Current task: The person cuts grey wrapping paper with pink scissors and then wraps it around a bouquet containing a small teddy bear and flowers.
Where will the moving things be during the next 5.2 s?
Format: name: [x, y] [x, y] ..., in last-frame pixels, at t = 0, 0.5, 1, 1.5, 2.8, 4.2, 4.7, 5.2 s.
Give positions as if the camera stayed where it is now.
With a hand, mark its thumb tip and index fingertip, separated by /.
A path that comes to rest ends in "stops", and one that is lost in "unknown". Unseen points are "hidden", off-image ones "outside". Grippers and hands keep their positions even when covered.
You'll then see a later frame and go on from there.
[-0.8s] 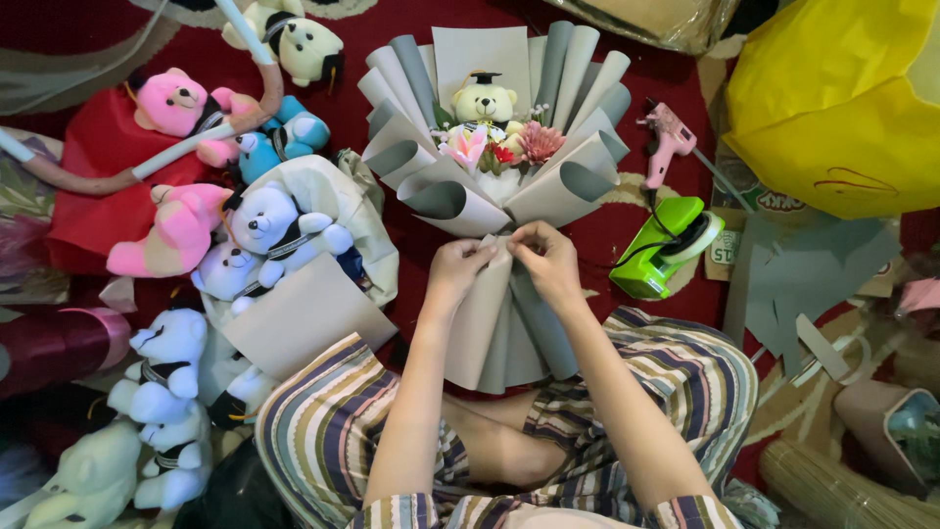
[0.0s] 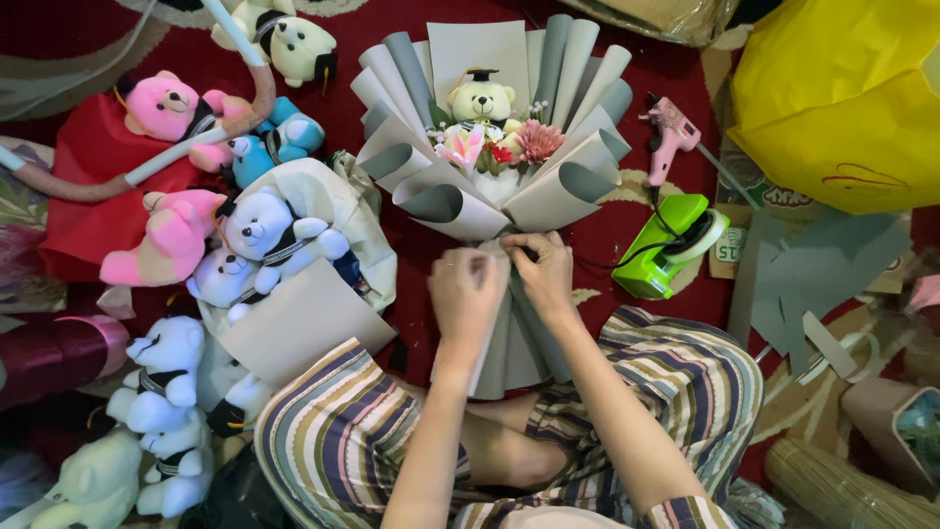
left hand: [490, 262]/[480, 257] [511, 281]/[503, 252] [508, 284]/[502, 257] [521, 288]/[502, 257] [523, 284]/[505, 254] [522, 284]/[503, 257] stops
right hand: [509, 247]/[505, 238] [509, 248]/[500, 243] [515, 263]/[496, 255] [526, 265]/[498, 250] [681, 260]/[709, 257] [628, 296]/[635, 300] [640, 311]/[650, 306] [540, 270]/[541, 263]

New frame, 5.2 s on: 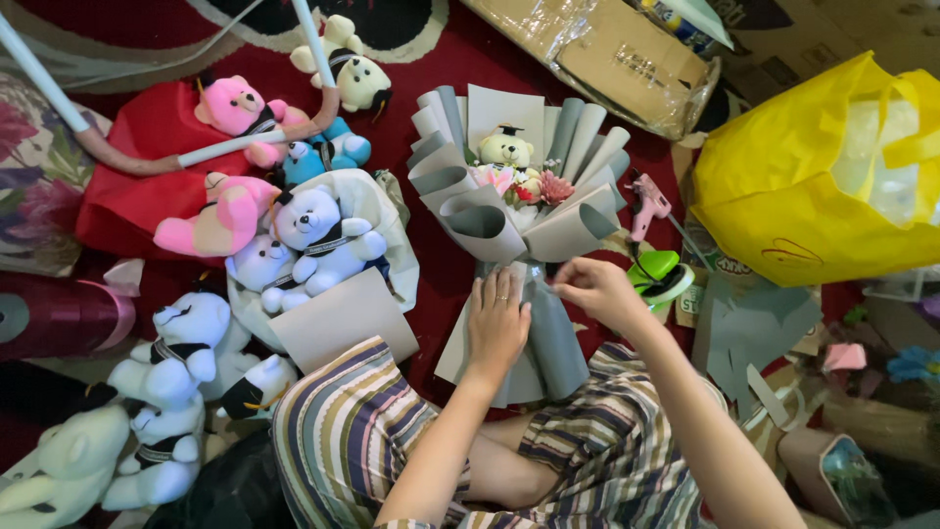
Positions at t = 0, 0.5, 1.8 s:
right hand: [556, 286]/[556, 282] [512, 275]/[510, 270] [539, 272]/[542, 266]

